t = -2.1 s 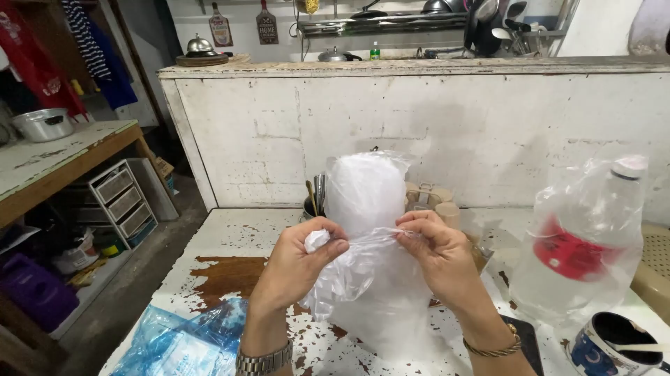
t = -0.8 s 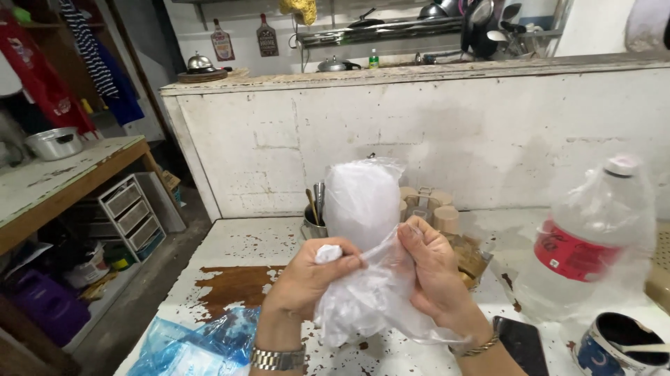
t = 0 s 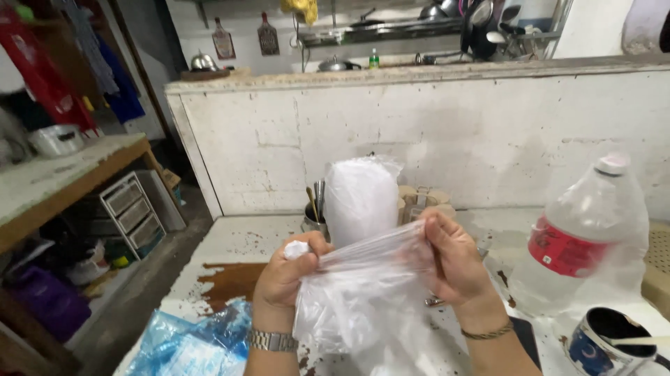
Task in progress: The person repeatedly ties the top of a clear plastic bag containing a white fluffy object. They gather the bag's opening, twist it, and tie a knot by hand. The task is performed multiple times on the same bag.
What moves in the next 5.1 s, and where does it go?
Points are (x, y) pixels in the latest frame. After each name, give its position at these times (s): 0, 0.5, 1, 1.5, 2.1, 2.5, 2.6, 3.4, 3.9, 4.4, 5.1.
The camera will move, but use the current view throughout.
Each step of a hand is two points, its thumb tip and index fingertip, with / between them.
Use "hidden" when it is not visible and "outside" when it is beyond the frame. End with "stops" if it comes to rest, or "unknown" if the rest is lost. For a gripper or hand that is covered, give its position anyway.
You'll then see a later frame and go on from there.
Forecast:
bunch of clear plastic bags: (366, 303) (365, 229) (352, 281) (369, 325) (346, 321) (376, 283) (372, 278) (362, 278) (372, 291) (357, 294) (349, 288)
left hand: (316, 257)/(322, 260) (330, 171)/(330, 178) (320, 245)/(333, 251) (351, 277)/(347, 271) (341, 279)/(331, 273) (358, 262)/(356, 249) (352, 253)/(352, 236) (347, 246)/(344, 235) (351, 265)/(354, 257) (351, 263)/(348, 239) (343, 252)/(341, 238)
right hand: (430, 223)/(419, 234) (386, 161)/(388, 170) (398, 243)/(393, 250) (392, 267)/(394, 259) (408, 255)/(406, 260) (415, 251)/(416, 254) (411, 256)/(417, 253) (406, 241)/(405, 245) (398, 244)/(394, 240) (389, 239)/(389, 244) (386, 247)/(385, 238)

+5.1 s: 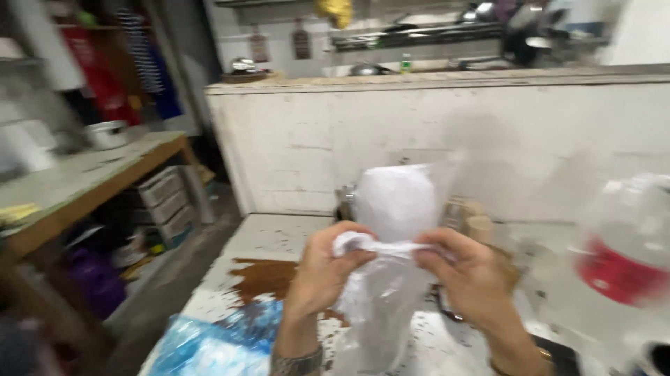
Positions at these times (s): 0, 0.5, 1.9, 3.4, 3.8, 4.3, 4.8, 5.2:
bunch of clear plastic bags: (379, 292) (382, 278) (379, 271) (378, 267) (378, 283) (385, 278) (393, 297) (402, 293)
left hand: (375, 255)/(374, 241) (378, 250)/(376, 247) (362, 241)/(353, 229) (359, 233)/(360, 235) (376, 247)/(372, 246) (398, 268)/(401, 237) (400, 266)/(394, 256) (361, 234)/(374, 242)
right hand: (418, 254)/(418, 244) (424, 248)/(418, 247) (429, 240)/(426, 243) (428, 242)/(428, 232) (414, 252)/(416, 248) (412, 251)/(401, 252) (410, 241)/(395, 255) (451, 239)/(435, 252)

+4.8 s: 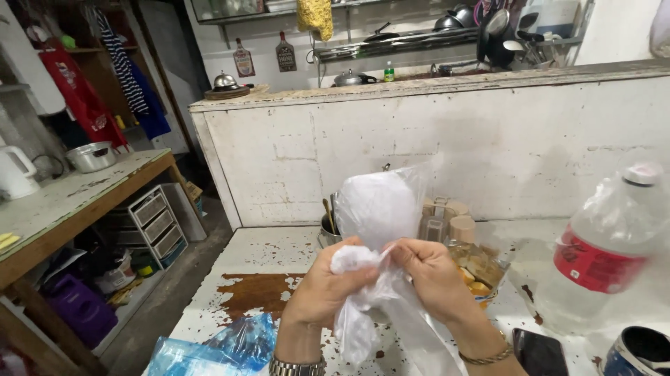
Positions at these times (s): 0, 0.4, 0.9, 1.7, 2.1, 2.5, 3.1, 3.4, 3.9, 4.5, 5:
bunch of clear plastic bags: (377, 303) (385, 298) (373, 235) (348, 312) (365, 314) (368, 315) (369, 302) (377, 295) (376, 283) (359, 275) (378, 275)
tall white object covered in plastic bags: (377, 211) (377, 211) (377, 211) (377, 211) (377, 242) (378, 244) (375, 247) (370, 211) stops
left hand: (380, 272)/(375, 262) (342, 242)/(355, 250) (351, 238)/(348, 228) (328, 274)/(332, 276) (351, 241)/(354, 241) (368, 271)/(359, 263) (358, 268)/(363, 274) (375, 293)/(369, 282) (367, 250)/(385, 231) (346, 223)/(371, 224) (381, 246)/(386, 247)
right hand: (391, 246)/(378, 261) (428, 242)/(415, 255) (396, 209)/(398, 214) (424, 246)/(414, 247) (372, 313)/(384, 303) (410, 259)/(406, 250) (385, 308)/(387, 307) (398, 283)/(398, 280) (384, 277)/(383, 252) (420, 235)/(415, 237) (406, 243)/(401, 251)

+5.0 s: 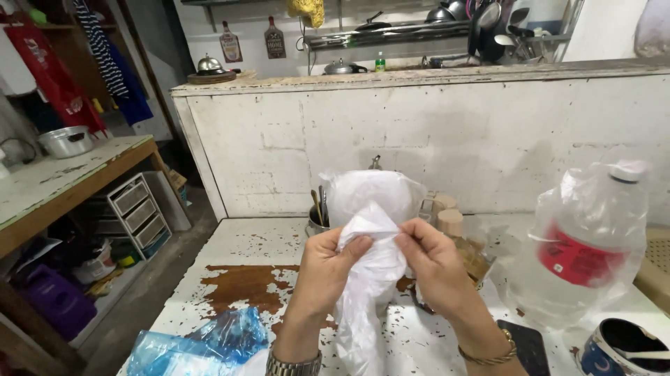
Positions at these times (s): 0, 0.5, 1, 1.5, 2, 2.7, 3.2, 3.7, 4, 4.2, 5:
bunch of clear plastic bags: (368, 269) (369, 281) (370, 299) (362, 299) (358, 290) (367, 299) (358, 298) (357, 291) (358, 288) (364, 292) (379, 304)
left hand: (373, 240)/(378, 241) (348, 234)/(345, 230) (370, 261)/(371, 254) (362, 265)/(350, 265) (347, 244)/(341, 244) (365, 246)/(358, 241) (362, 247)/(360, 239) (355, 249)/(355, 246) (356, 241)/(352, 244) (356, 241)/(357, 252) (349, 244)/(347, 246)
right hand: (397, 237)/(392, 245) (390, 255)/(384, 237) (386, 256)/(383, 254) (381, 259)/(383, 243) (391, 239)/(387, 248) (389, 243)/(384, 243) (396, 237)/(397, 238) (387, 248)/(396, 245) (393, 237)/(377, 245) (392, 234)/(377, 237) (408, 224)/(404, 241)

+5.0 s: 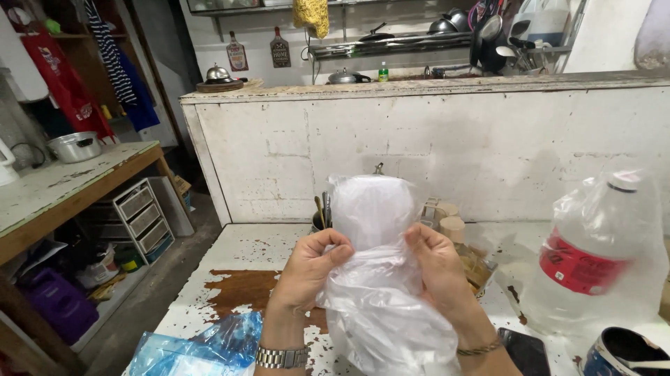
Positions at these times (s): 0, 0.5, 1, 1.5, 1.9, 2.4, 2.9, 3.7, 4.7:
bunch of clear plastic bags: (382, 308) (373, 305) (379, 311) (377, 308) (374, 302) (374, 301) (374, 284) (379, 329) (363, 286)
left hand: (353, 249)/(351, 251) (355, 252)/(355, 245) (345, 241)/(351, 250) (353, 248)/(346, 250) (348, 238)/(341, 247) (344, 243)/(346, 255) (347, 250)/(353, 238) (350, 278)/(346, 270) (351, 241)/(356, 246)
right hand: (411, 229)/(407, 247) (408, 230)/(409, 240) (408, 234)/(396, 248) (426, 227)/(420, 240) (397, 252)/(393, 244) (427, 230)/(424, 245) (392, 245)/(391, 236) (410, 268)/(407, 269) (380, 250)/(381, 233)

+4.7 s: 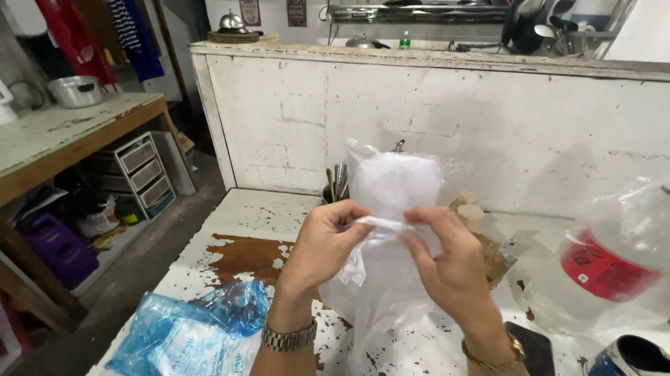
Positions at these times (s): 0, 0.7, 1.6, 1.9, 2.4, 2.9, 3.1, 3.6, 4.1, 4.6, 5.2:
bunch of clear plastic bags: (382, 272) (382, 279) (381, 275) (385, 274) (387, 288) (378, 291) (382, 305) (383, 323) (394, 276) (378, 251) (391, 283)
left hand: (374, 223)/(379, 228) (377, 248)/(378, 231) (374, 218)/(357, 216) (372, 218)/(369, 231) (334, 204)/(328, 223) (362, 239)/(376, 234) (358, 261)/(365, 250) (341, 253)/(337, 260) (382, 262)/(392, 225) (368, 212)/(369, 217) (366, 236)/(363, 231)
right hand: (404, 235)/(408, 217) (426, 222)/(422, 229) (422, 220)/(412, 245) (447, 214)/(429, 217) (457, 220)/(453, 225) (404, 251)/(411, 236) (411, 238)/(411, 239) (415, 266)/(412, 263) (419, 243)/(419, 247) (399, 289)/(397, 249) (427, 239)/(452, 246)

